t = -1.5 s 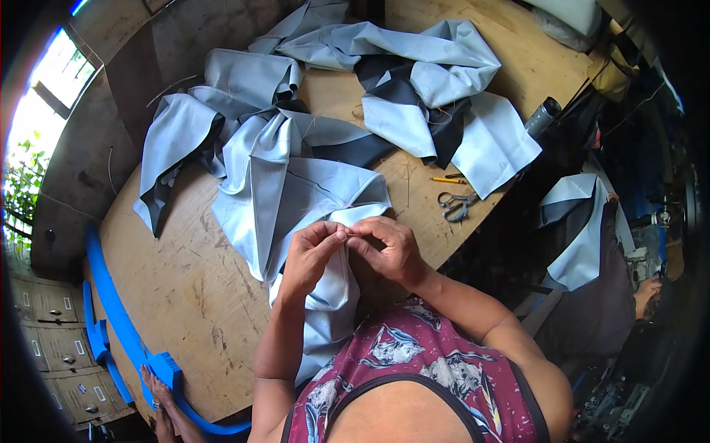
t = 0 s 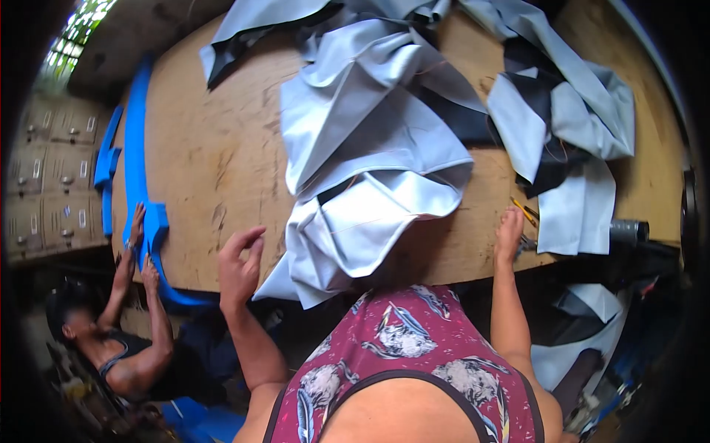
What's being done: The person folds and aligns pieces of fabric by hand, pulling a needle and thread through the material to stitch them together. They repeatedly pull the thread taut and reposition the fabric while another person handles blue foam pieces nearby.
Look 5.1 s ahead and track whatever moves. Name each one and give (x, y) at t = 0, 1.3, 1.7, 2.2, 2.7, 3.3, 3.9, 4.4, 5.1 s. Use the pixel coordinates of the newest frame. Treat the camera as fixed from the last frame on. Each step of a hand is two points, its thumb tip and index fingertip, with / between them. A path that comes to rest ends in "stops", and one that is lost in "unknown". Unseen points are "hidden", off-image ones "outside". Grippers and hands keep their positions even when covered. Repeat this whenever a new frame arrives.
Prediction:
light grey sewn fabric cover: (366, 172) (378, 172) (377, 170) (392, 168) (397, 164) (396, 166) (394, 170) (401, 161) (407, 149)
long metal needle: hidden hidden hidden hidden (419, 251) (420, 249) (424, 246) (425, 214) (424, 216)
left hand: (259, 240)/(261, 231) (338, 252)/(346, 213) (397, 272)/(418, 238) (414, 240)/(412, 226) (415, 238)/(417, 219) (416, 240)/(422, 220) (404, 247)/(420, 230) (412, 238)/(427, 226) (416, 231)/(408, 233)
right hand: (505, 207)/(504, 209) (482, 107)/(489, 111) (538, 145)/(544, 135) (450, 255)/(434, 254) (423, 266)/(407, 270) (423, 259)/(406, 266) (432, 253)/(419, 264) (432, 237)/(419, 249) (437, 232)/(423, 248)

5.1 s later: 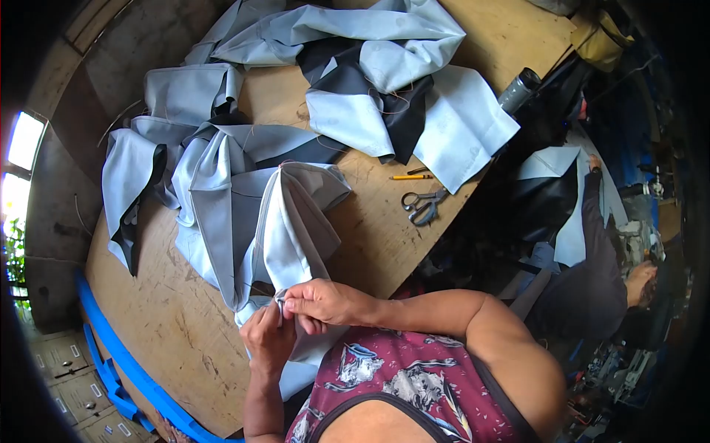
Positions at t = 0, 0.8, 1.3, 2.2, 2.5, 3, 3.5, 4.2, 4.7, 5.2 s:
light grey sewn fabric cover: (266, 233) (269, 253) stops
orange thread: hidden hidden (269, 243) (257, 388) (287, 385) (267, 343) (262, 356) (272, 358) (279, 356) (277, 357)
long metal needle: (275, 298) (250, 301) stops
left hand: (286, 307)/(281, 314) (235, 354)/(209, 332) (173, 322)/(183, 313) (235, 418)/(227, 412) (249, 383)/(243, 381) (286, 381)/(287, 374) (252, 380)/(229, 359) (256, 373)/(249, 363) (261, 367)/(257, 352) (258, 366)/(256, 351)
right hand: (287, 304)/(292, 320) (357, 154)/(355, 159) (366, 180)/(368, 174) (252, 353)/(249, 317) (279, 370)/(283, 365) (256, 371)/(267, 372) (274, 361)/(284, 360) (277, 367)/(280, 362) (286, 362)/(288, 361) (282, 361)/(286, 359)

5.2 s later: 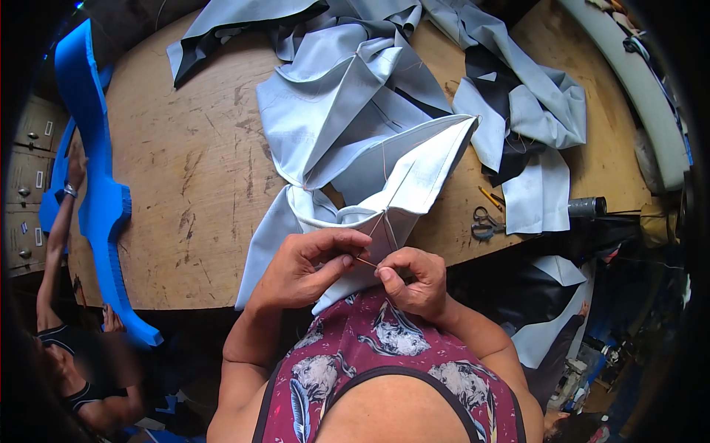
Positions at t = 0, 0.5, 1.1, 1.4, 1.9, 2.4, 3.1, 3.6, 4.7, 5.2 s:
light grey sewn fabric cover: (353, 168) (353, 168) (353, 168) (353, 168) (355, 158) (351, 156) (359, 159) (362, 157) (342, 150) (342, 150)
orange thread: (367, 262) (369, 265) (352, 262) (368, 238) (368, 238) (368, 238) (409, 275) (442, 204) (418, 238) (427, 223)
long metal needle: (399, 186) (399, 186) (406, 174) (410, 178) (426, 174) (436, 174) hidden hidden hidden hidden
left hand: (348, 260)/(366, 241) (342, 253)/(351, 239) (305, 275)/(312, 266) (272, 226)/(270, 219) (385, 210)/(393, 198) (386, 198)/(398, 190) (362, 211)/(375, 201) (372, 180)/(370, 186) (210, 28)/(229, 22) unknown
right hand: (383, 269)/(385, 269) (392, 245)/(396, 233) (404, 176)/(391, 199) (403, 177)/(393, 198) (465, 127)/(454, 148) (508, 135)/(449, 129) (567, 128)/(549, 135) (609, 200)/(593, 187) (492, 278)/(488, 282) unknown

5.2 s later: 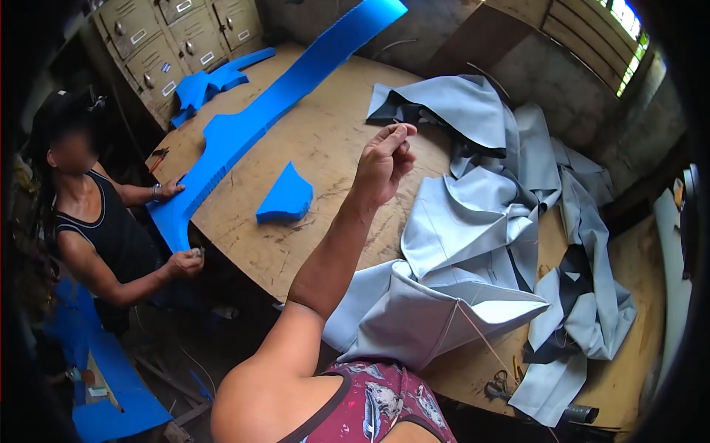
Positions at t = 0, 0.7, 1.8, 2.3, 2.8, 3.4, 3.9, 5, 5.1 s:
orange thread: (478, 350) (500, 336) (448, 324) (450, 317) (448, 321) (445, 326) (577, 305) hidden hidden

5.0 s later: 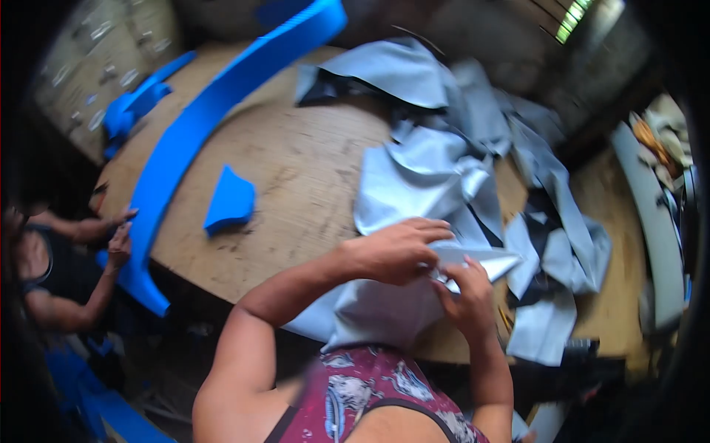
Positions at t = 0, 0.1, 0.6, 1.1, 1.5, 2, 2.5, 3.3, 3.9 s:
light grey sewn fabric cover: (410, 249) (406, 237) (413, 236) (436, 239) (459, 249) (467, 251) (442, 242) (391, 246) (389, 246)
orange thread: hidden hidden hidden (435, 290) (434, 281) (430, 284) (470, 305) (434, 283) hidden
left hand: (424, 269)/(435, 264) (423, 272)/(420, 266) (433, 278)/(432, 278) (432, 281)/(438, 274) (428, 281)/(432, 278) (434, 274)/(433, 276) (409, 247)/(411, 249) (389, 264)/(391, 258) (419, 283)/(419, 277)
right hand: (436, 284)/(445, 269) (441, 286)/(448, 282) (482, 269)/(488, 270) (442, 285)/(445, 282) (449, 285)/(451, 281) (437, 290)/(441, 286) (527, 342)/(526, 350) (460, 283)/(459, 288) (534, 276)/(521, 249)

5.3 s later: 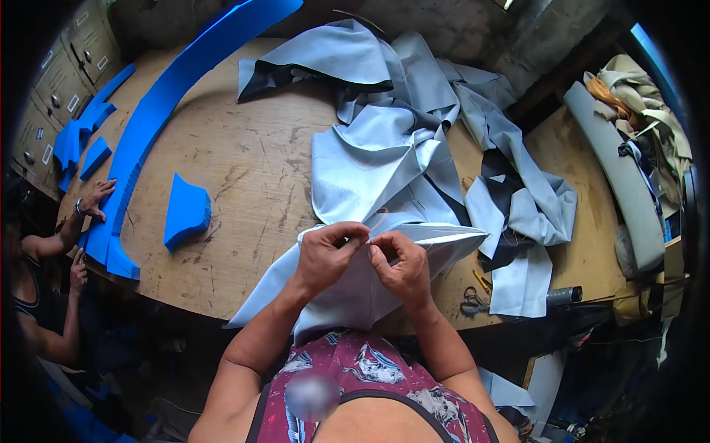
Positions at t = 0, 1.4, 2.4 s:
light grey sewn fabric cover: (377, 216) (395, 224) (390, 216)
orange thread: (368, 241) (394, 280) (372, 277)
left hand: (363, 237)/(366, 231) (350, 249)/(358, 230) (277, 239)/(272, 247)
right hand: (375, 245)/(378, 244) (452, 285)/(452, 304) (453, 277)/(453, 277)

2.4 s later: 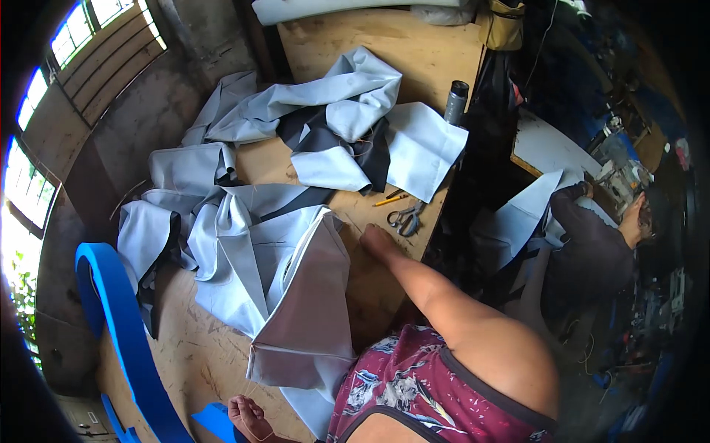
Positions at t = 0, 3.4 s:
left hand: (236, 396)/(242, 401) (212, 376)/(218, 378)
right hand: (367, 232)/(369, 231) (363, 206)/(346, 209)

